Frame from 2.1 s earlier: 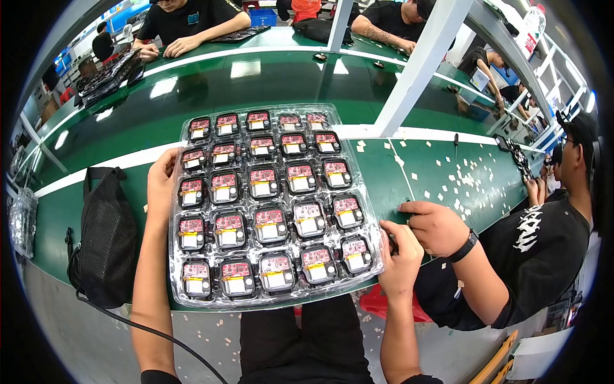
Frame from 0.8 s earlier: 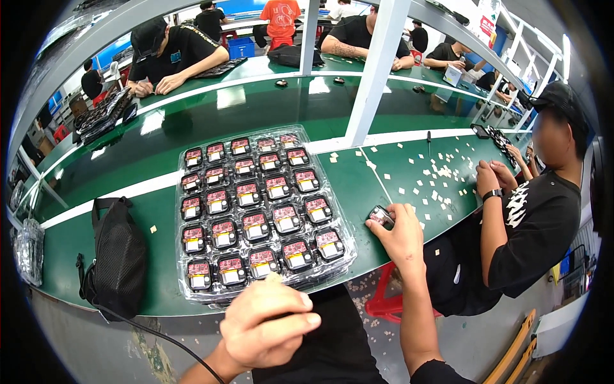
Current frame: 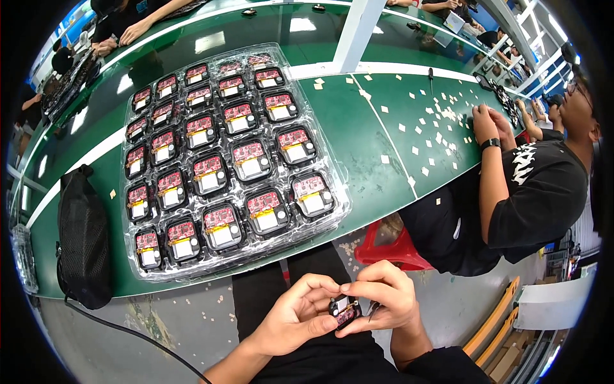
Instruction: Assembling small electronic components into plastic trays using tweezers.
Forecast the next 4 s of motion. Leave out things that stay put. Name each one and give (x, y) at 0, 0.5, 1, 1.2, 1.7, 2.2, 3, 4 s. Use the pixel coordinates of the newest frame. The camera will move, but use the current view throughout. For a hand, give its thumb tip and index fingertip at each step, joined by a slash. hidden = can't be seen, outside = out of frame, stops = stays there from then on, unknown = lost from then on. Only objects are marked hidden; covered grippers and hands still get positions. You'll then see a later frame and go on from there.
open smartwatch case with red circuit board: (344, 311) (303, 311) (296, 303) (294, 304) (291, 302) (287, 300) (177, 159) (232, 65)
metal tweezers: (371, 308) (321, 288) (313, 292) (309, 292) (308, 289) (301, 290) (363, 149) (357, 148)
left hand: (332, 322)/(336, 286) (314, 335)/(291, 293) (311, 329)/(284, 289) (308, 328)/(281, 288) (308, 327)/(280, 286) (303, 320)/(276, 283) (213, 191)/(152, 126) (223, 74)/(225, 70)
right hand: (334, 334)/(343, 287) (326, 294)/(319, 266) (328, 292)/(324, 283) (327, 287)/(321, 282) (319, 288)/(318, 282) (318, 290)/(311, 282) (363, 154)/(360, 148) (359, 156)/(357, 150)

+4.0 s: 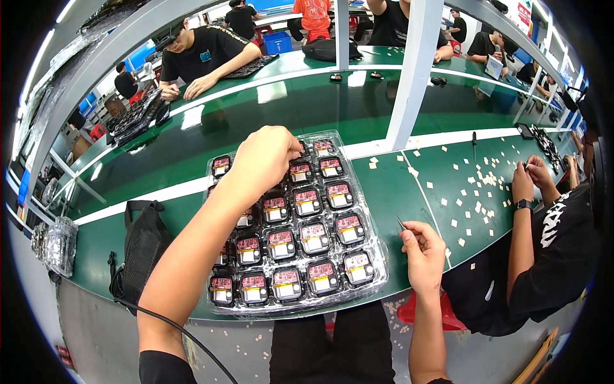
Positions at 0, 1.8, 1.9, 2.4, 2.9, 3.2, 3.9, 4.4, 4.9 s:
metal tweezers: (402, 225) (425, 223) (422, 222) (420, 222) (418, 223) (417, 227) (407, 229) (401, 231) (397, 229)
left hand: (293, 155)/(295, 152) (196, 168)/(201, 163) (193, 170)/(195, 162) (202, 175)/(186, 160) (206, 179)/(203, 170) (215, 183)/(214, 181) (208, 182)/(208, 181) (200, 177)/(201, 180) (192, 173)/(195, 167)
right hand: (403, 232)/(403, 226) (425, 229)/(423, 224) (424, 228)/(422, 222) unknown

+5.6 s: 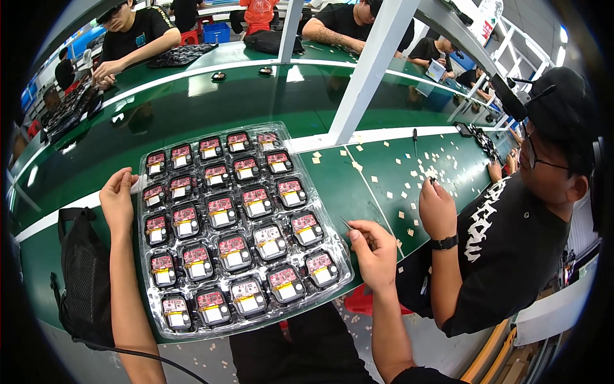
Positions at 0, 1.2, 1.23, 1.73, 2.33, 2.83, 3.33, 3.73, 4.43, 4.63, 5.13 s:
open smartwatch case with red circuit board: hidden hidden hidden hidden hidden hidden hidden hidden (368, 207) (366, 210) (360, 216)
metal tweezers: (347, 225) (345, 225) (343, 225) (344, 226) (343, 226) (342, 225) (341, 226) (340, 226) (337, 232) (337, 230) (342, 263)
left hand: (127, 173)/(129, 170) (128, 172)/(128, 167) (128, 172)/(128, 166) (127, 172)/(128, 167) (127, 173)/(127, 167) (128, 173)/(128, 169) (125, 169)/(128, 171) (126, 172)/(129, 173) (128, 173)/(131, 176) (125, 170)/(128, 174) (114, 202)/(114, 198)
right hand: (351, 232)/(350, 225) (351, 232)/(349, 225) (351, 232)/(349, 224) (350, 234)/(350, 226) (349, 233)/(348, 225) (348, 233)/(348, 226) (348, 233)/(348, 226) (349, 234)/(348, 225) (342, 237)/(342, 231) (343, 236)/(344, 228) (352, 222)/(371, 213)

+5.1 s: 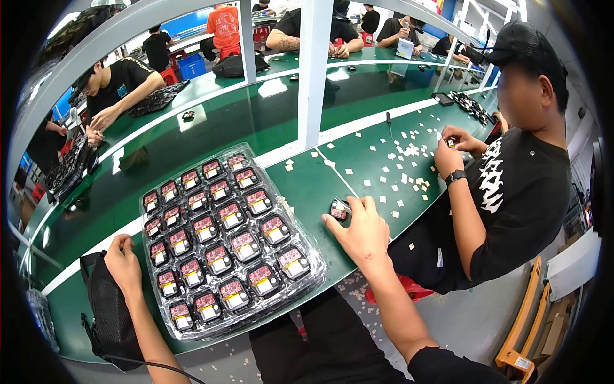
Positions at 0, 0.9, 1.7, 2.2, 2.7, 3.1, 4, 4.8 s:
open smartwatch case with red circuit board: (339, 209) (268, 332) (252, 336) (256, 337) (258, 335) (261, 334) (258, 183) hidden
metal tweezers: (319, 255) (328, 342) (271, 320) (273, 322) (273, 320) (276, 319) (283, 181) (245, 152)
left hand: (127, 240)/(126, 238) (262, 364)/(241, 295) (264, 363)/(235, 311) (269, 363)/(241, 315) (273, 361)/(243, 312) (272, 358)/(243, 311) (259, 365)/(218, 350) unknown
right hand: (333, 216)/(351, 204) (281, 357)/(284, 307) (288, 317)/(280, 313) (282, 322)/(279, 314) (283, 321)/(279, 312) (285, 320)/(281, 311) (263, 184)/(249, 168) (247, 157)/(246, 149)

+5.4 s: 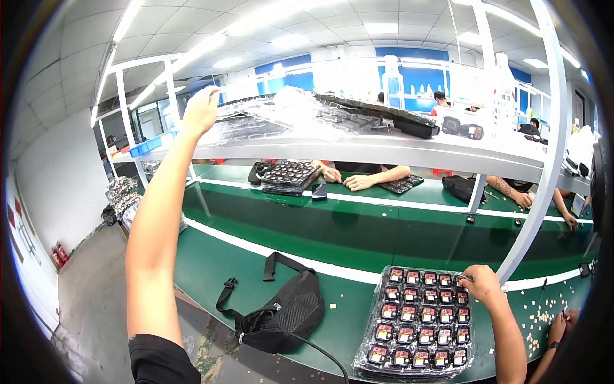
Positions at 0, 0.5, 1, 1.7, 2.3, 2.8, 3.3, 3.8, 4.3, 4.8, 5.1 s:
open smartwatch case with red circuit board: hidden hidden hidden hidden hidden hidden (491, 341) (491, 341) (492, 344) outside outside
metal tweezers: (464, 277) (464, 280) (464, 280) (463, 281) (488, 259) (528, 347) hidden hidden hidden outside outside
black plastic compartment tray: (251, 102) (265, 98) (261, 99) (235, 92) (251, 30) (455, 274) (435, 327) (423, 323) stops
left hand: (216, 94)/(216, 89) (233, 108)/(250, 101) (223, 118)/(244, 105) (209, 89)/(217, 80) (158, 115)/(154, 110) (345, 372)/(352, 375) (279, 361)/(282, 367) outside outside outside outside
right hand: (461, 284)/(466, 278) (461, 286)/(465, 281) (461, 285)/(465, 281) (461, 285)/(465, 282) (486, 266)/(487, 263) (507, 341)/(524, 305) (475, 363)/(485, 348) (462, 362)/(474, 355) (487, 349)/(500, 338) outside outside

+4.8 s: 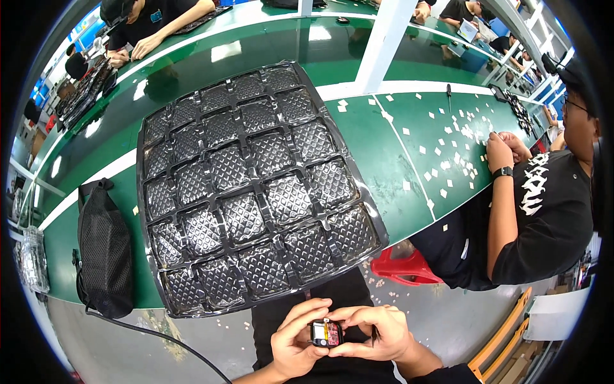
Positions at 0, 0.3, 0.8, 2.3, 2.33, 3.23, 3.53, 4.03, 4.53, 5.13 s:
open smartwatch case with red circuit board: (326, 333) (308, 332) (302, 322) (305, 324) (305, 324) (367, 332) (364, 228) (347, 226) stops
metal tweezers: (373, 335) (355, 324) (321, 312) (315, 313) (316, 313) (397, 324) (393, 237) (348, 253) (374, 290) (338, 275)
left hand: (332, 350)/(325, 307) (309, 348)/(306, 308) (303, 341)/(291, 299) (310, 341)/(294, 300) (311, 341)/(294, 301) (341, 364)/(345, 357) (279, 301)/(276, 285) (268, 288)/(270, 274) (266, 300)/(264, 275) (326, 341)/(336, 338)
right hand: (329, 353)/(347, 322) (324, 363)/(341, 312) (331, 316)/(330, 305) (326, 314)/(326, 309) (326, 314)/(326, 309) (363, 336)/(374, 310) (370, 237)/(375, 212) (355, 251)/(348, 228) (365, 296)/(361, 269) (348, 286)/(351, 281)

